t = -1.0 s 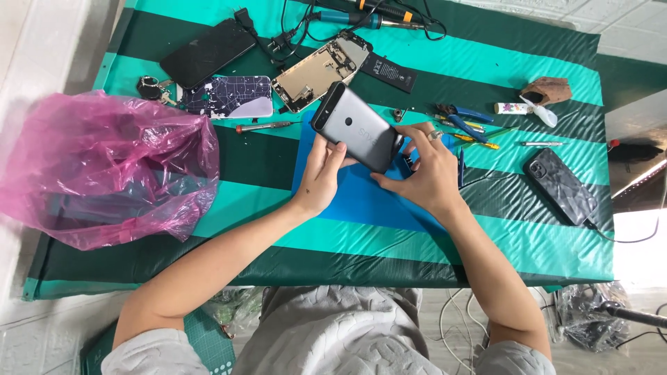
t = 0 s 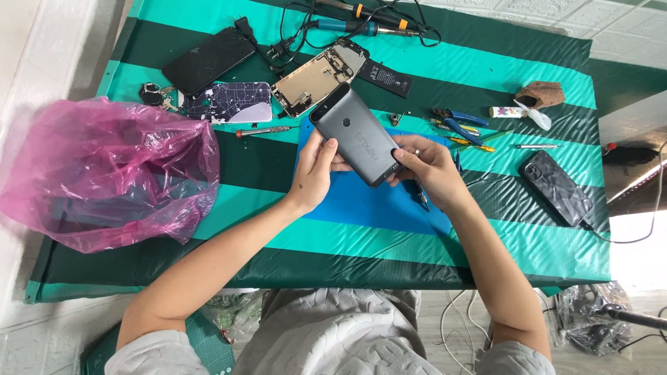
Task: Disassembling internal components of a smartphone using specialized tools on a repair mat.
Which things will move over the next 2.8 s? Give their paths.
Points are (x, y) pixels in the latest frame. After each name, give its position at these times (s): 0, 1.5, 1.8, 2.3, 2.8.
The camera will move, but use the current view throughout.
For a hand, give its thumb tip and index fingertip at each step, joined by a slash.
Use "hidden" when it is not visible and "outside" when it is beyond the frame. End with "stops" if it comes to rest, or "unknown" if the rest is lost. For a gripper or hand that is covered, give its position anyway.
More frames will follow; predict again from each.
gray Nexus smartphone: (357, 134) (358, 138) (379, 140) (384, 143) (379, 146)
left hand: (331, 142)/(332, 113) (334, 137)/(344, 120) (347, 148)/(352, 123) (337, 132)/(348, 116) (328, 131)/(340, 121)
right hand: (394, 152)/(387, 141) (375, 170)/(365, 164) (408, 166)/(401, 155) (423, 137)/(408, 131) (411, 143)/(403, 132)

